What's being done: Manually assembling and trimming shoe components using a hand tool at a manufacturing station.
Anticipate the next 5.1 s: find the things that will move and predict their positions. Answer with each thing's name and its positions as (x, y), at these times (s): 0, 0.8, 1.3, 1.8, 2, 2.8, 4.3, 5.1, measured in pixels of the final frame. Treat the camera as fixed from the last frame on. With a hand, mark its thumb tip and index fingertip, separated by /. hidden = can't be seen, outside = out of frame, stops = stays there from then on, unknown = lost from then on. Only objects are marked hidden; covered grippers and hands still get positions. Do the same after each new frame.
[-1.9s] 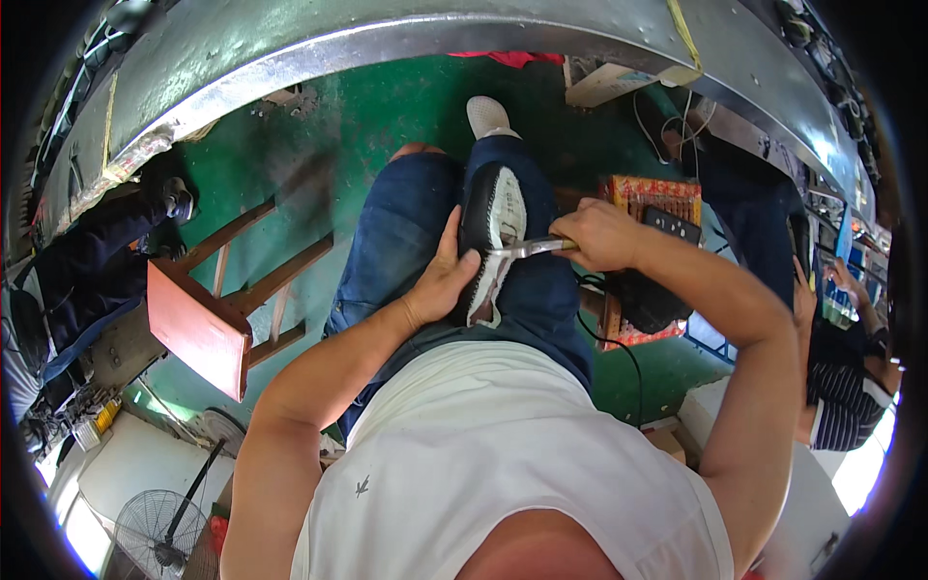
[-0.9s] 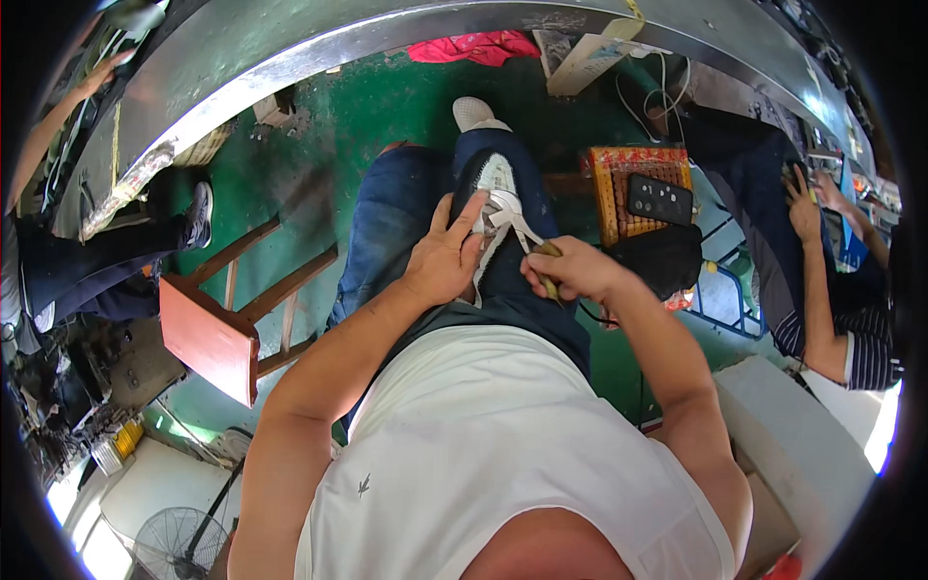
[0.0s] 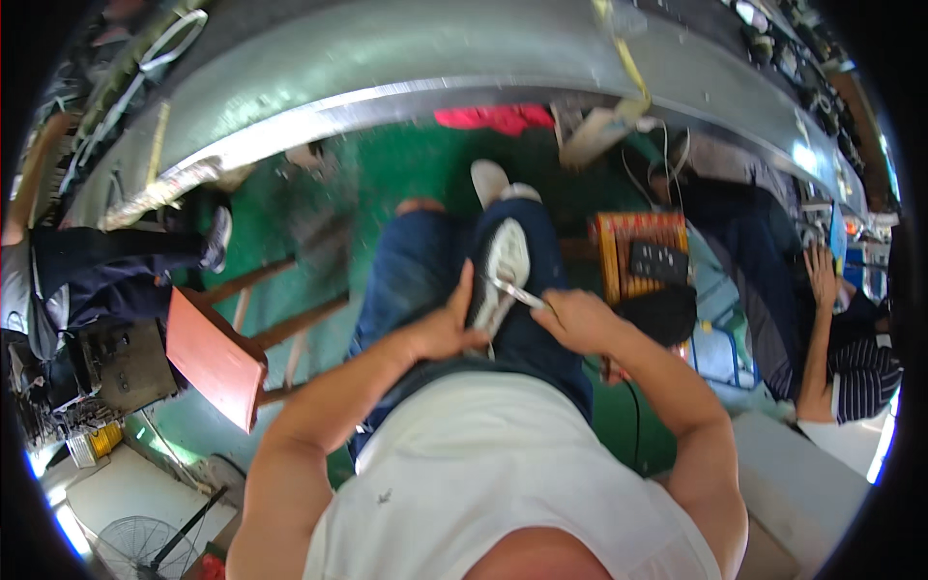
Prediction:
metal lasting pliers with hammer head: (522, 296) (547, 52) (549, 64) (536, 55) (541, 44) (559, 255) (520, 269) (510, 220)
black loafer on a green last: (500, 275) outside outside stops
black loafer on a green last: hidden outside outside outside outside (474, 286) (488, 305) (436, 246)
left hand: (485, 336)/(463, 263) outside outside outside outside (498, 246)/(482, 209) (485, 336)/(474, 251) (432, 241)/(439, 244)
right hand: (535, 314)/(550, 311) (565, 64)/(581, 41) (573, 81)/(580, 44) (561, 73)/(574, 45) (558, 61)/(576, 41) (549, 292)/(547, 289) (494, 353)/(503, 271) (475, 272)/(497, 246)

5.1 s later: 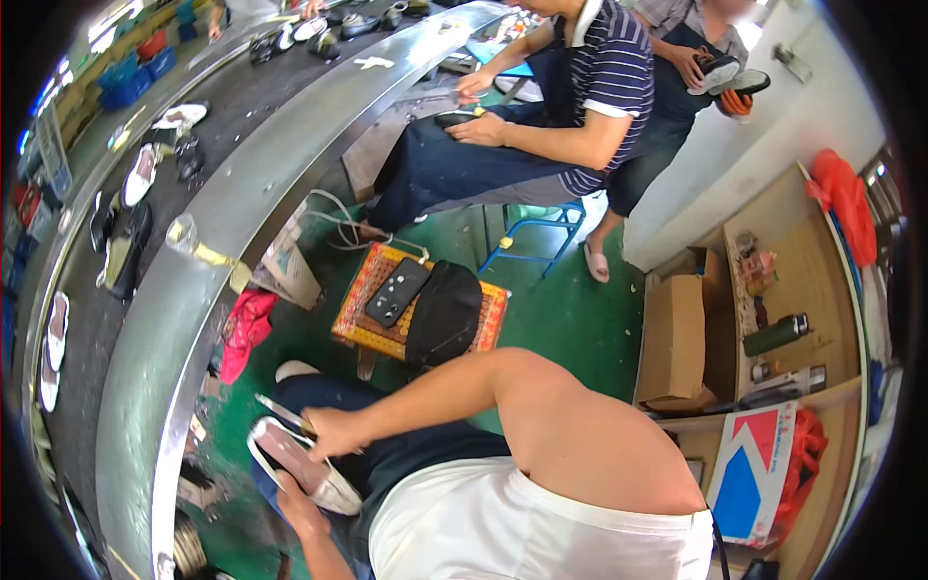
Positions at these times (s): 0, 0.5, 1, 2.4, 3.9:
metal lasting pliers with hammer head: (290, 416) (318, 440) (351, 463) (318, 428) (353, 439)
black loafer on a green last: (303, 465) (326, 467) (333, 460) (329, 455) (339, 459)
left hand: (283, 476)/(294, 469) (343, 488)/(327, 468) (348, 492)/(328, 474) (347, 469)/(319, 453) (304, 462)/(320, 447)
right hand: (313, 464)/(308, 433) (353, 464)/(348, 450) (377, 446)/(369, 437) (332, 430)/(343, 414) (387, 440)/(377, 437)

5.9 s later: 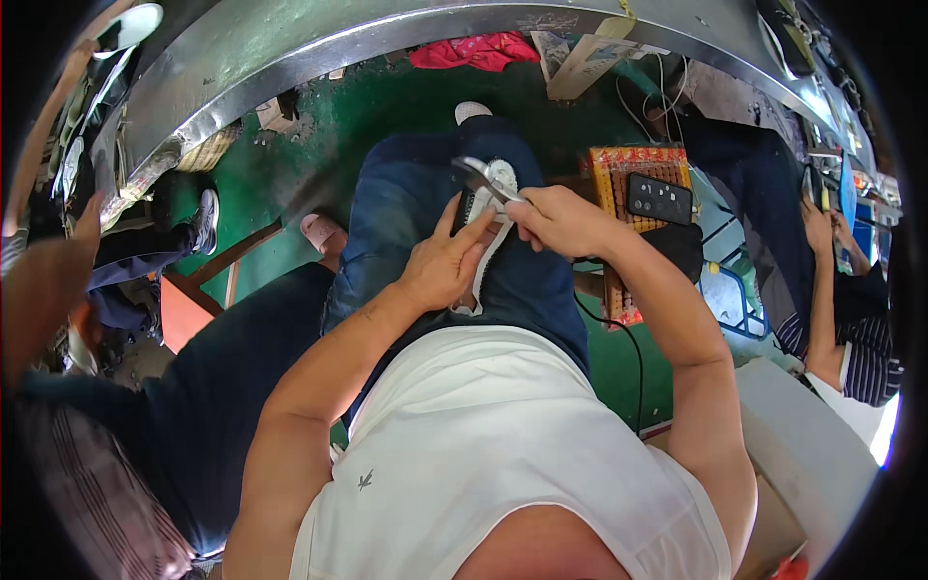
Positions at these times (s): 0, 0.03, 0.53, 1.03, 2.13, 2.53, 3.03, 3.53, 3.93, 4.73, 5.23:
metal lasting pliers with hammer head: (496, 187) (498, 185) (494, 211) (527, 195) outside outside outside outside (554, 125) (477, 194) (490, 202)
black loafer on a green last: (483, 235) (483, 234) (477, 232) (465, 222) outside outside stops
black loafer on a green last: hidden hidden hidden hidden hidden hidden hidden (438, 146) (443, 244) (448, 230) (432, 225)
left hand: (476, 251)/(484, 208) (476, 250)/(477, 203) (466, 284)/(442, 208) (463, 226)/(452, 196) outside unknown
right hand: (507, 211)/(532, 233) (508, 213)/(533, 234) (504, 243)/(525, 249) (533, 197)/(521, 228) outside (620, 6)/outside (617, 9)/outside outside (548, 162)/(556, 152) (488, 232)/(485, 236) (502, 230)/(500, 227)

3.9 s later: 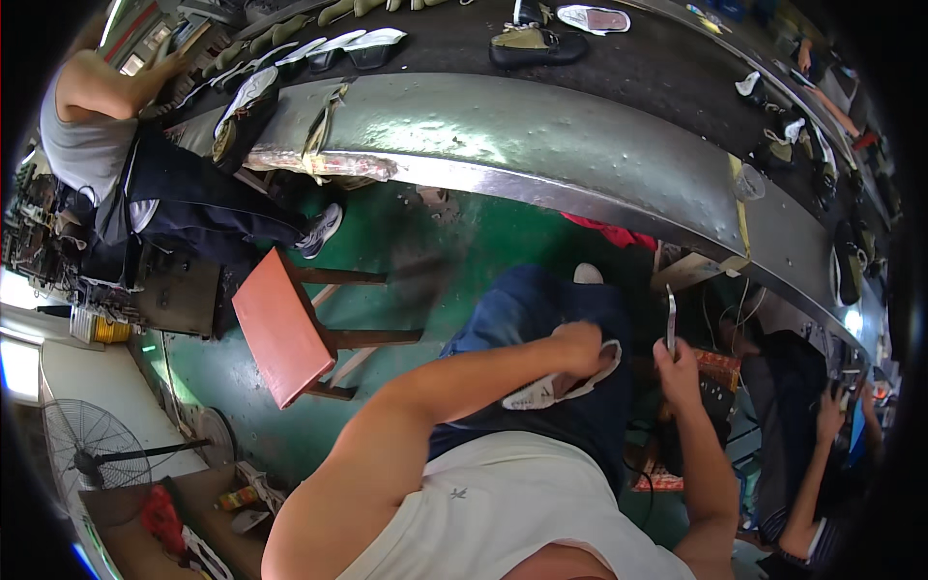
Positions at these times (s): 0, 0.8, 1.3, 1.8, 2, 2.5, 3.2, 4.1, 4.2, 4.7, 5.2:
metal lasting pliers with hammer head: (671, 322) (610, 353) (613, 362) (627, 347) (633, 352) (647, 334) (631, 359) (602, 402) (599, 397) (602, 394) (593, 397)
black loafer on a green last: (563, 377) (575, 369) (568, 361) (591, 392) (599, 395) (611, 377) (584, 374) (591, 383) (592, 384) (593, 381) (583, 363)
left hand: (606, 370)/(584, 350) (582, 324)/(585, 299) (577, 319)/(584, 292) (568, 406)/(596, 355) (567, 412)/(596, 356) (594, 408)/(612, 340) (579, 354)/(582, 350) (568, 414)/(570, 363) (568, 414)/(571, 363) (563, 356)/(584, 362) (553, 348)/(557, 345)
right hand: (658, 348)/(663, 342) (607, 382)/(600, 384) (614, 385)/(610, 382) (607, 375)/(605, 356) (609, 377)/(608, 361) (612, 394)/(626, 344) (607, 377)/(617, 360) (621, 434)/(620, 415) (624, 431)/(625, 416) (630, 424)/(639, 418) (602, 427)/(607, 419)

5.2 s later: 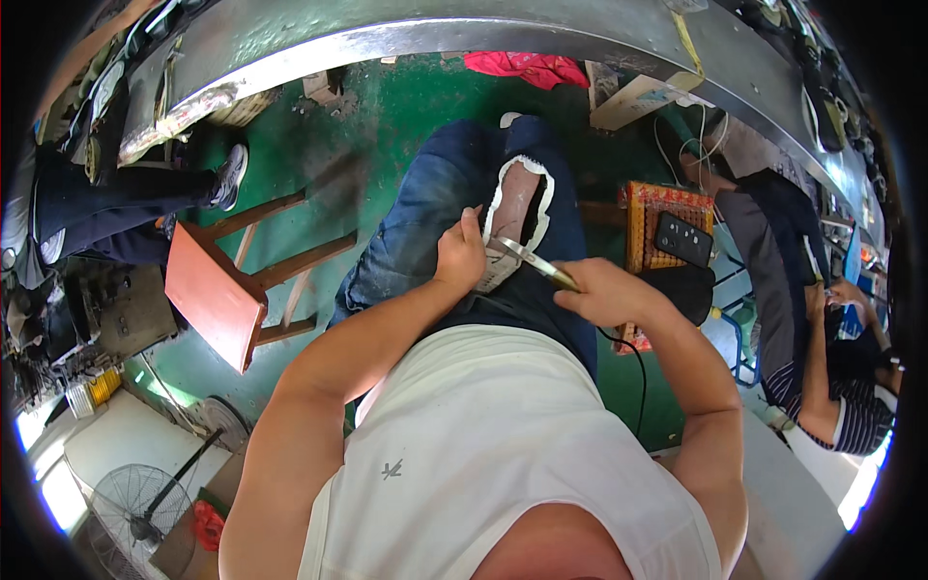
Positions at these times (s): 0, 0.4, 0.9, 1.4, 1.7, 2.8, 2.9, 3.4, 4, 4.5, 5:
metal lasting pliers with hammer head: (534, 261) (567, 224) (570, 205) (589, 206) (611, 214) (557, 251) (559, 254) (558, 243) (556, 198) (554, 249) (603, 189)
black loafer on a green last: (513, 222) (520, 226) (530, 225) (526, 193) (527, 194) (523, 229) (527, 231) (525, 231) (529, 234) (517, 234) (505, 218)
left hand: (471, 212)/(480, 208) (506, 238)/(512, 202) (500, 245)/(482, 215) (496, 248)/(485, 183) (562, 152)/(539, 126) (517, 246)/(501, 196) (521, 251)/(504, 195) (520, 243)/(507, 188) (524, 249)/(532, 207) (503, 276)/(494, 200) (489, 245)/(489, 188)
right hand: (552, 295)/(558, 284) (580, 257)/(586, 252) (570, 222)/(575, 238) (592, 232)/(579, 246) (609, 244)/(596, 244) (568, 273)/(572, 257) (572, 280)/(571, 258) (554, 265)/(558, 277) (564, 221)/(574, 243) (563, 280)/(575, 275) (607, 205)/(588, 221)

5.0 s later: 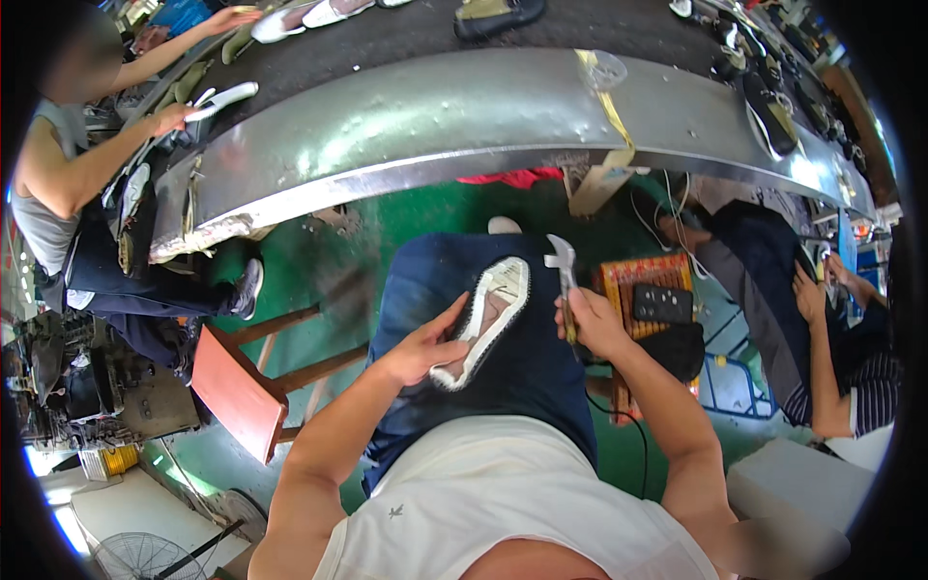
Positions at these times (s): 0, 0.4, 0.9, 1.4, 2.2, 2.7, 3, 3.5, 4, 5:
metal lasting pliers with hammer head: (566, 278) (556, 216) (542, 145) (534, 151) (544, 202) (543, 261) (558, 304) (504, 297) (516, 334) (544, 366)
black loafer on a green last: (481, 322) (390, 38) (438, 9) (435, 14) (435, 14) hidden hidden hidden hidden hidden
black loafer with white insole and orange strap: outside outside outside outside (387, 289) (491, 336) (470, 317) (466, 318) (461, 320) (480, 393)
left hand: (465, 348)/(465, 298) (388, 36)/(374, 18) (429, 4)/outside outside (370, 331)/(362, 286) (488, 305)/(465, 271) (472, 290)/(457, 234) (460, 279)/(459, 244) (459, 289)/(451, 249) (497, 432)/(477, 397)
right hand: (570, 292)/(558, 310) (563, 235)/(573, 207) (565, 157)/(565, 120) (566, 164)/(562, 123) (542, 224)/(555, 202) (525, 309)/(526, 286) (540, 341)/(539, 331) (505, 331)/(506, 326) (528, 366)/(527, 352) (499, 383)/(494, 349)

